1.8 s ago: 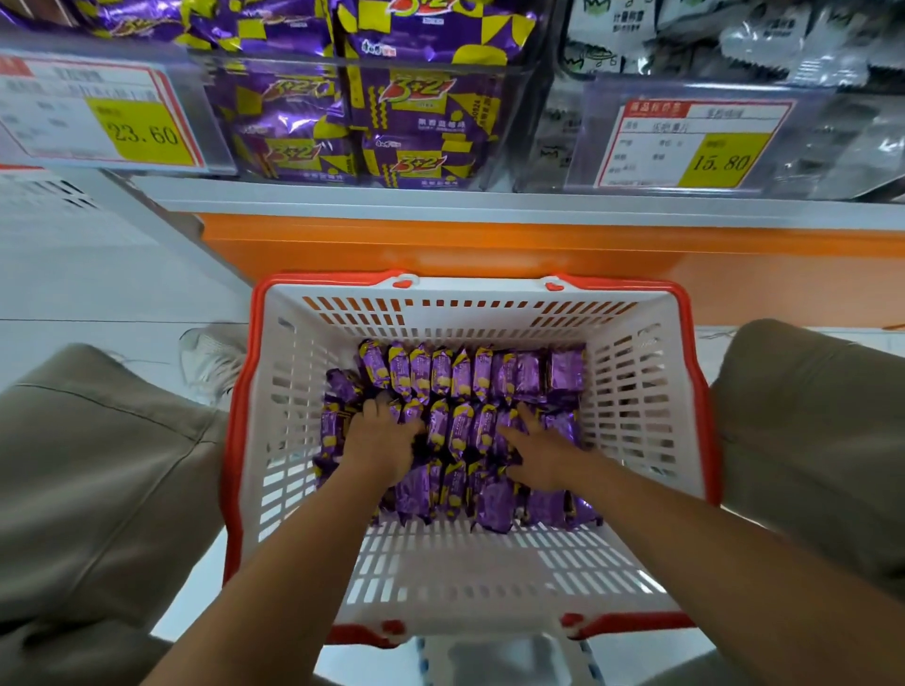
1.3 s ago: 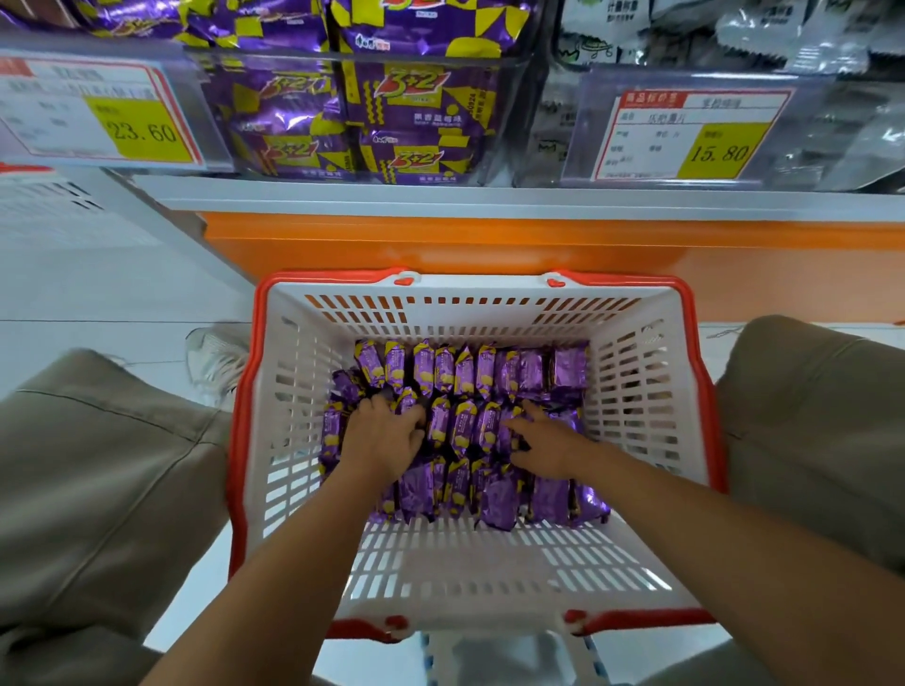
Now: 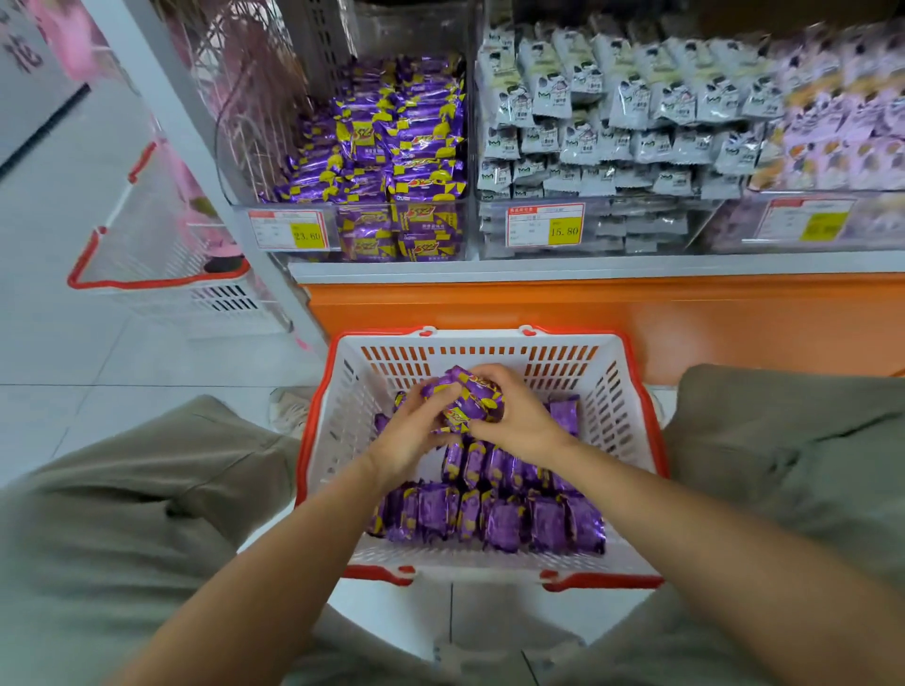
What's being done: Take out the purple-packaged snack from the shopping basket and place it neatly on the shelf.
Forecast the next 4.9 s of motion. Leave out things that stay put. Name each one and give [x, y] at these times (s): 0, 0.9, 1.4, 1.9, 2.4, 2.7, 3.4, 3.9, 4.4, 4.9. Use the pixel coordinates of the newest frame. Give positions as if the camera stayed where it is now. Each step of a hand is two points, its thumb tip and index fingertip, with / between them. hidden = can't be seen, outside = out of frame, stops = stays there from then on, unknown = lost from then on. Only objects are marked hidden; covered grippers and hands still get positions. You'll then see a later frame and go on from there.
bunch of purple snack packets: [462, 397] [442, 331] [338, 188] [348, 162] [360, 172] [360, 173] [352, 171] stops
left hand: [464, 390]/[456, 382] [435, 367]/[415, 302] [346, 219]/[311, 172] [346, 179]/[326, 126] [360, 184]/[324, 133] [357, 179]/[307, 126] [394, 368]/[404, 360] [421, 495]/[423, 455] [462, 528]/[468, 481] [445, 529]/[453, 512]
right hand: [466, 426]/[467, 378] [440, 374]/[438, 300] [393, 181]/[383, 121] [381, 241]/[399, 138] [385, 237]/[397, 136] [383, 242]/[399, 137] [482, 408]/[474, 388] [503, 501]/[501, 472] [503, 509]/[505, 490] [501, 508]/[506, 495]

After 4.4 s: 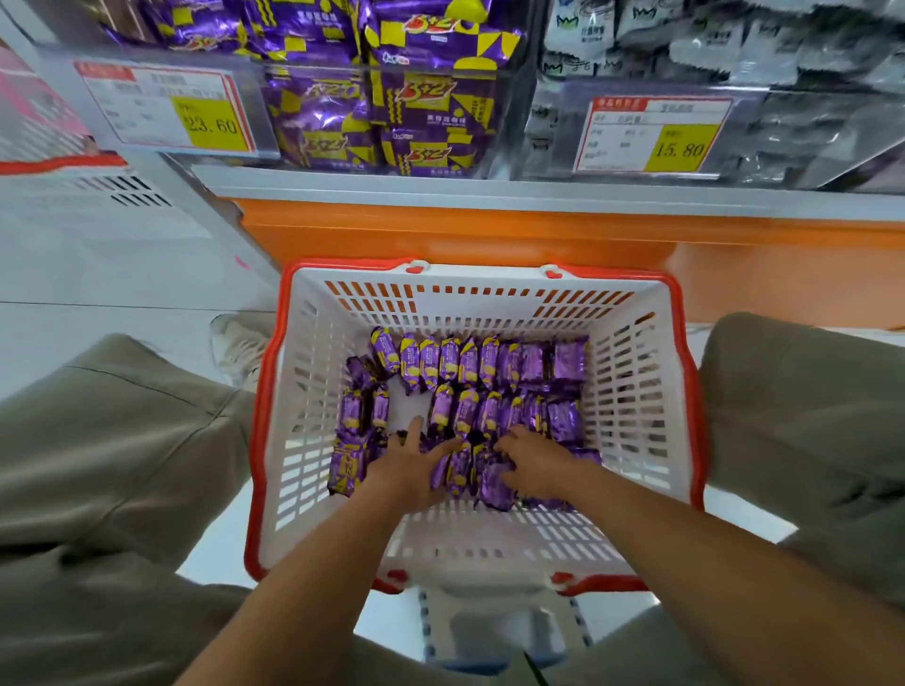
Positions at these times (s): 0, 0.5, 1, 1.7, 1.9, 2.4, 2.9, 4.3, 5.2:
bunch of purple snack packets: hidden hidden hidden [441, 400] [442, 398] [445, 392] [453, 383] outside outside
left hand: [453, 489]/[459, 434] [433, 490]/[441, 467] [422, 431]/[425, 425] [427, 380]/[432, 385] [413, 381]/[429, 385] [409, 409]/[433, 405] [446, 422]/[446, 398] outside [289, 50]/outside
right hand: [499, 470]/[500, 444] [497, 469]/[500, 449] [495, 462]/[494, 441] [463, 415]/[468, 414] [463, 413]/[466, 405] [465, 402]/[459, 370] [446, 422]/[453, 347] outside [371, 115]/outside

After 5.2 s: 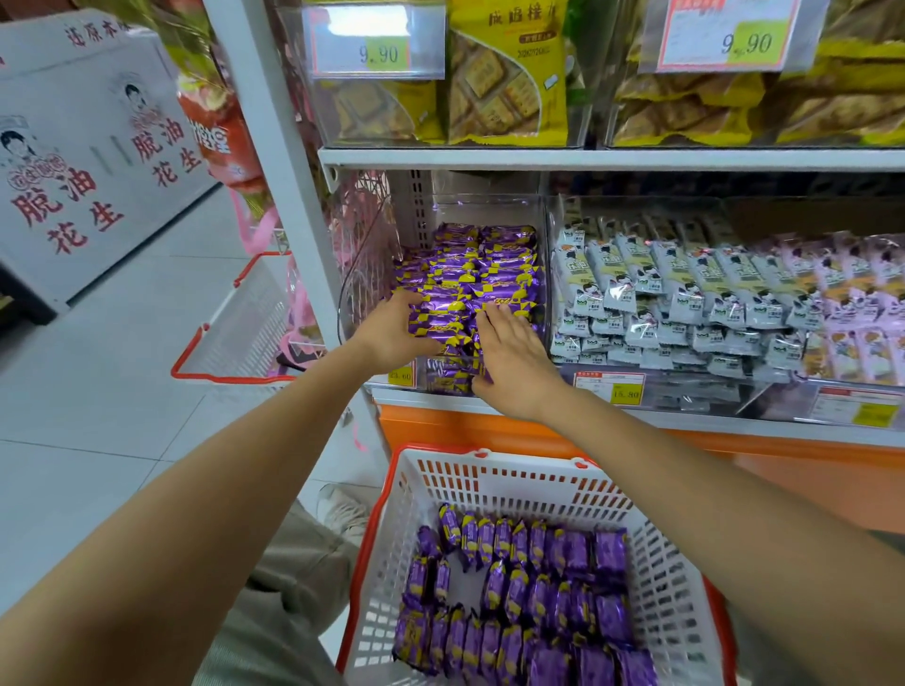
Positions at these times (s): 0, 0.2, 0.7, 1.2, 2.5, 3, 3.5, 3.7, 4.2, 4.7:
bunch of purple snack packets: hidden hidden hidden hidden [536, 585] [528, 520] [554, 511] [530, 529] [512, 504] [467, 445]
left hand: [438, 347]/[417, 297] [435, 347]/[407, 293] [474, 534]/[482, 527] [489, 637]/[493, 607] [548, 561]/[533, 560] [530, 536]/[514, 494] [521, 519]/[531, 522] [508, 478]/[535, 515] [510, 488]/[512, 490] [461, 455]/[455, 420]
right hand: [471, 373]/[482, 306] [476, 368]/[476, 305] [544, 499]/[527, 484] [594, 656]/[592, 632] [544, 571]/[536, 524] [530, 558]/[538, 503] [550, 546]/[564, 495] [557, 559]/[533, 514] [521, 491]/[514, 491] [466, 467]/[473, 409]

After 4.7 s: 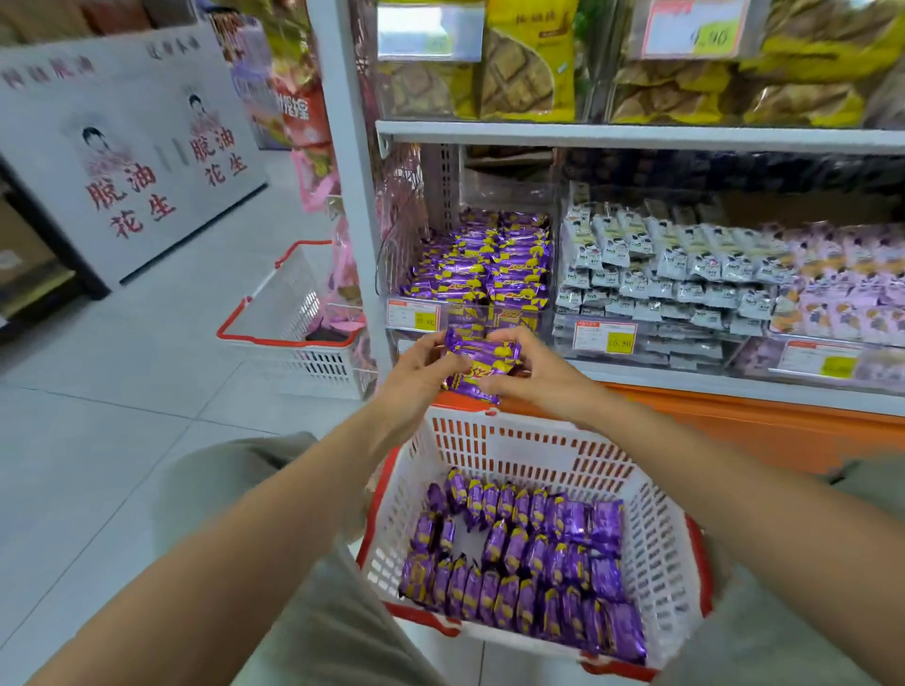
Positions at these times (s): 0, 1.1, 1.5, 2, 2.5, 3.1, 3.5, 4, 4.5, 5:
bunch of purple snack packets: [481, 365] [449, 238] [438, 211] [435, 202] [444, 223] [445, 221] [442, 224] [444, 225] [449, 217] [445, 210]
left hand: [475, 366]/[471, 345] [433, 243]/[423, 225] [424, 236]/[416, 217] [420, 243]/[421, 198] [427, 246]/[435, 209] [432, 243]/[436, 213] [424, 252]/[446, 224] [438, 242]/[443, 223] [443, 234]/[449, 216] [432, 229]/[440, 220]
right hand: [479, 381]/[487, 340] [445, 257]/[448, 208] [435, 229]/[443, 185] [437, 224]/[438, 183] [441, 233]/[441, 203] [455, 223]/[466, 209] [454, 227]/[464, 217] [460, 225]/[469, 213] [455, 228]/[466, 216] [454, 219]/[465, 211]

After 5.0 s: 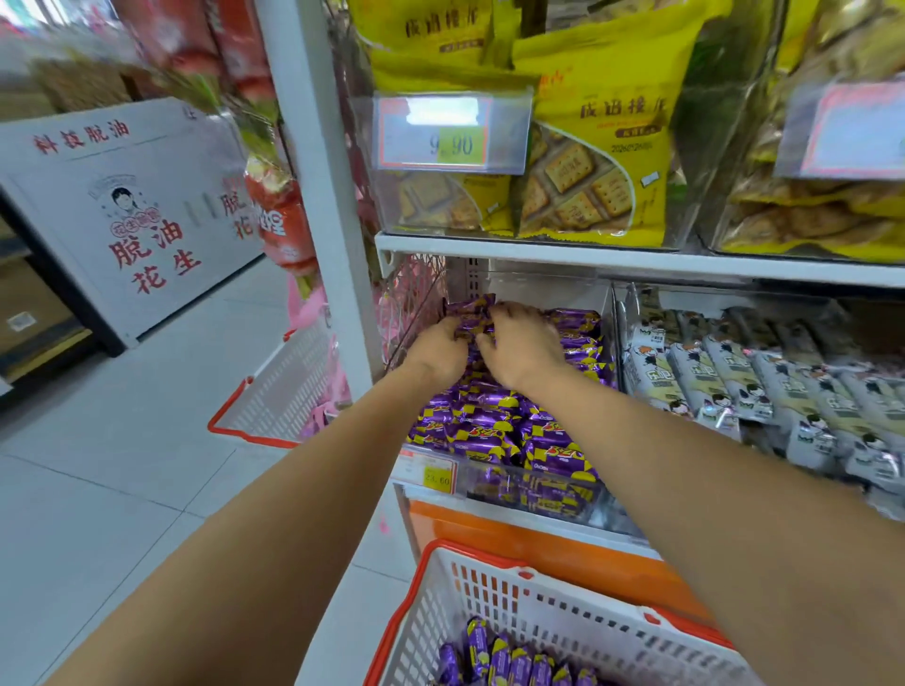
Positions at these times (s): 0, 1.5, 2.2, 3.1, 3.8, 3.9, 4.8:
bunch of purple snack packets: [470, 314] hidden hidden hidden [469, 341] stops
bunch of purple snack packets: hidden hidden outside outside outside outside [580, 675]
left hand: [452, 343]/[463, 326] outside outside outside outside outside outside/[527, 675]
right hand: [480, 329]/[495, 314] outside outside outside outside [581, 677]/outside [601, 639]/[604, 658]

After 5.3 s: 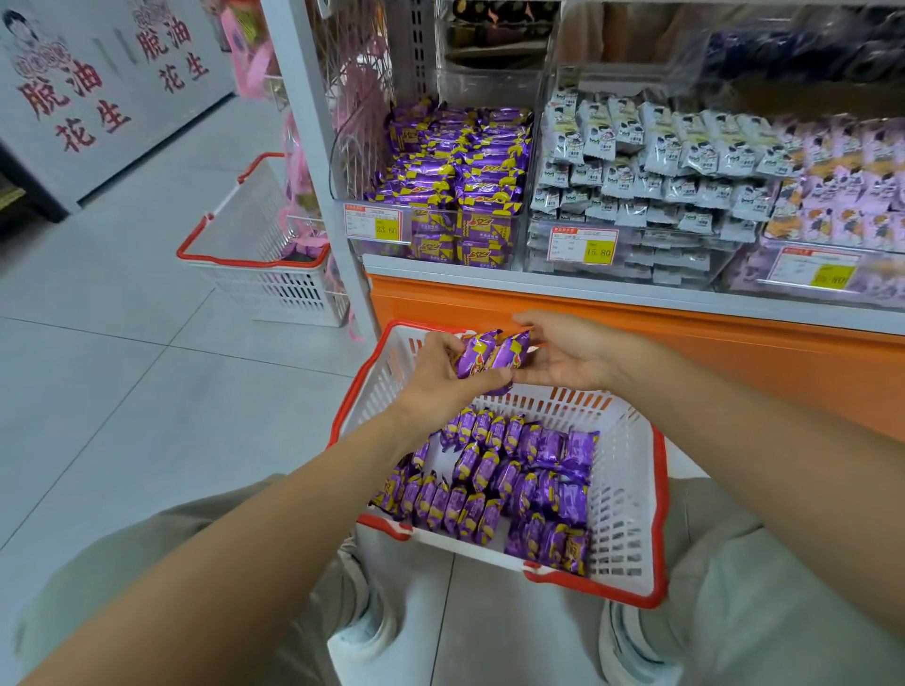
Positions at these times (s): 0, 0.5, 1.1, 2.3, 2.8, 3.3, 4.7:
bunch of purple snack packets: [492, 355] [495, 352] [456, 327] [396, 126] [394, 128] [400, 137] [392, 134]
left hand: [515, 371]/[466, 357] [469, 350]/[483, 339] [447, 338]/[442, 321] [389, 175]/[357, 143] [378, 222]/[339, 163] stops
right hand: [505, 321]/[499, 338] [495, 326]/[497, 332] [459, 346]/[450, 300] [395, 151]/[404, 95] [396, 147]/[410, 103] [397, 156]/[415, 115] [366, 148]/[403, 127]

